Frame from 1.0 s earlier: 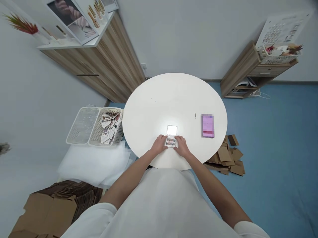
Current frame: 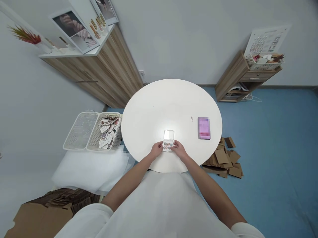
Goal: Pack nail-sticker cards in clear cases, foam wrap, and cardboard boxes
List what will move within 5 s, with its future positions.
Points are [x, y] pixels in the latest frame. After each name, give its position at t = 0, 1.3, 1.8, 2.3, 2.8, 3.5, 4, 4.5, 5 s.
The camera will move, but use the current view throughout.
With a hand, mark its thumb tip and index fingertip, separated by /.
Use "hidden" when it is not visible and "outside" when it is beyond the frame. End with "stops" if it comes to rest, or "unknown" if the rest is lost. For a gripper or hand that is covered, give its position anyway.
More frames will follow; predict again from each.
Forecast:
nail-sticker card: [168, 145] [153, 151] [155, 152] [164, 147] [166, 146] [150, 143] [132, 136] [130, 132] [129, 131]
clear hinged plastic case: [168, 141] [154, 148] [155, 151] [164, 147] [166, 146] [150, 143] [132, 136] [130, 132] [129, 131]
right hand: [171, 149]/[174, 141] [159, 146]/[159, 143] [162, 150]/[161, 146] [167, 152]/[171, 146] [170, 149]/[173, 144] [153, 144]/[156, 141] [134, 139]/[137, 134] [131, 137]/[134, 130] [130, 140]/[137, 128]

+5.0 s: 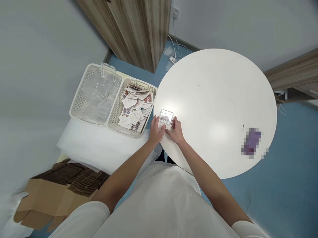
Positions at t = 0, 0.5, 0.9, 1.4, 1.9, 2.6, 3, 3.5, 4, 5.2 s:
white foam wrap sheet: [102, 147] [102, 147] [102, 147] [102, 147] [103, 149] [96, 150] [97, 151] [101, 160] [173, 156] [212, 135]
left hand: [165, 126]/[160, 117] [161, 157]/[157, 148] [138, 177]/[134, 166] [122, 173]/[120, 162] [113, 146]/[115, 143] [103, 150]/[110, 148] [106, 152]/[104, 149] [115, 158]/[105, 154] [166, 155]/[157, 141] [198, 149]/[199, 137]
right hand: [166, 131]/[175, 117] [174, 152]/[174, 139] [159, 159]/[157, 151] [135, 167]/[134, 158] [120, 147]/[118, 134] [108, 149]/[103, 141] [111, 145]/[99, 141] [130, 158]/[113, 149] [190, 172]/[194, 161] [215, 151]/[216, 142]

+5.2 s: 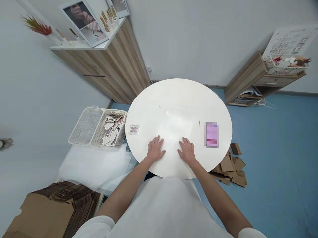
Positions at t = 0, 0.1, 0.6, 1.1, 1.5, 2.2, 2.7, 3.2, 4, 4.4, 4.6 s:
nail-sticker card: [134, 130] [134, 130] [134, 130] [134, 130] [136, 130] [166, 144] [168, 146] [168, 146] [168, 146] hidden hidden
clear hinged plastic case: [134, 130] [134, 130] [134, 130] [134, 130] [135, 130] [165, 145] [167, 149] stops
white foam wrap sheet: [174, 136] [173, 137] [172, 136] [170, 136] [170, 136] [170, 136] [170, 136] [169, 137] stops
left hand: [164, 150]/[162, 139] [165, 155]/[163, 142] [167, 158]/[163, 142] [136, 145]/[134, 138] [135, 139]/[132, 130] [159, 154]/[160, 144] [161, 161]/[161, 150] [158, 166]/[160, 160] [152, 153]/[153, 154] [155, 146]/[155, 148] [154, 147]/[159, 144]
right hand: [180, 150]/[180, 141] [179, 149]/[178, 140] [180, 148]/[177, 139] [152, 145]/[151, 139] [135, 141]/[138, 131] [167, 158]/[168, 146] [171, 166]/[170, 156] [173, 162]/[171, 162] [178, 161]/[177, 162] [178, 156]/[178, 154] [178, 156]/[177, 148]

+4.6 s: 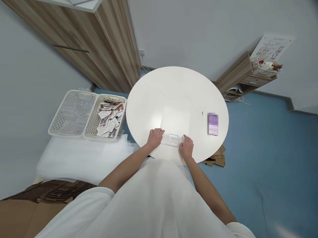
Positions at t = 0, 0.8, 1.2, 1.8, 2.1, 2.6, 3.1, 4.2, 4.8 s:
white foam wrap sheet: [175, 129] [174, 130] [171, 137] [171, 130] [172, 130] [173, 130] [172, 134] [172, 132] [171, 130]
left hand: [161, 136]/[165, 134] [169, 148]/[170, 142] [167, 154]/[168, 148] [169, 140]/[167, 140] [162, 136]/[162, 136] [163, 141]/[165, 134] [166, 148]/[168, 140] [161, 132]/[158, 133] [172, 145]/[176, 136]
right hand: [183, 144]/[182, 137] [174, 149]/[175, 144] [173, 154]/[173, 151] [175, 140]/[174, 141] [178, 137]/[176, 137] [180, 144]/[179, 140] [173, 151]/[174, 144] [184, 136]/[184, 132] [179, 136]/[183, 132]

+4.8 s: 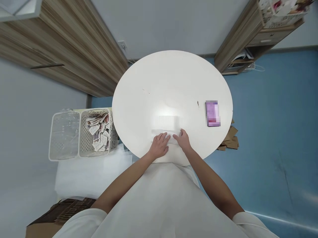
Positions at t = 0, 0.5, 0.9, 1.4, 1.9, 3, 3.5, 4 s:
white foam wrap sheet: [165, 130] [168, 135] [165, 135] [163, 136] [167, 134] [170, 134] [173, 138] [172, 132]
left hand: [168, 147]/[171, 137] [170, 152]/[173, 141] [170, 155]/[174, 145] [163, 151]/[151, 145] [163, 144]/[162, 144] [173, 147]/[172, 139] [177, 153]/[173, 137] [168, 135]/[167, 133]
right hand: [174, 136]/[179, 129] [181, 141]/[180, 139] [176, 144]/[174, 137] [173, 146]/[172, 135] [172, 146]/[170, 136] [177, 146]/[172, 135] [179, 150]/[173, 138] [175, 132]/[176, 131]

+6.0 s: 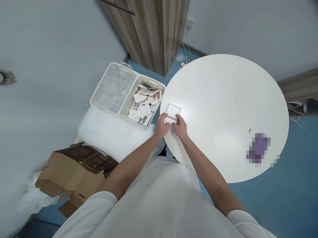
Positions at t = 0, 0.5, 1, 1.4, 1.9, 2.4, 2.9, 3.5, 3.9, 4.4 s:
flat brown cardboard box blank: [70, 180] [70, 180] [70, 180] [70, 180] [70, 180] [77, 181] [78, 179] [68, 184] [62, 188] [58, 192]
left hand: [167, 123]/[168, 114] [166, 122]/[166, 112] [167, 138]/[167, 129] [166, 157]/[165, 150] [111, 187]/[110, 178] [92, 203]/[91, 191] [97, 198]/[97, 192] [91, 197]/[99, 194] [73, 214]/[85, 205] [76, 223]/[81, 211]
right hand: [174, 123]/[176, 114] [170, 123]/[174, 112] [177, 144]/[183, 131] [173, 155]/[172, 144] [135, 166]/[127, 161] [100, 175]/[88, 170] [103, 168]/[103, 163] [92, 195]/[93, 188] [99, 190]/[103, 187] [92, 182]/[93, 169]

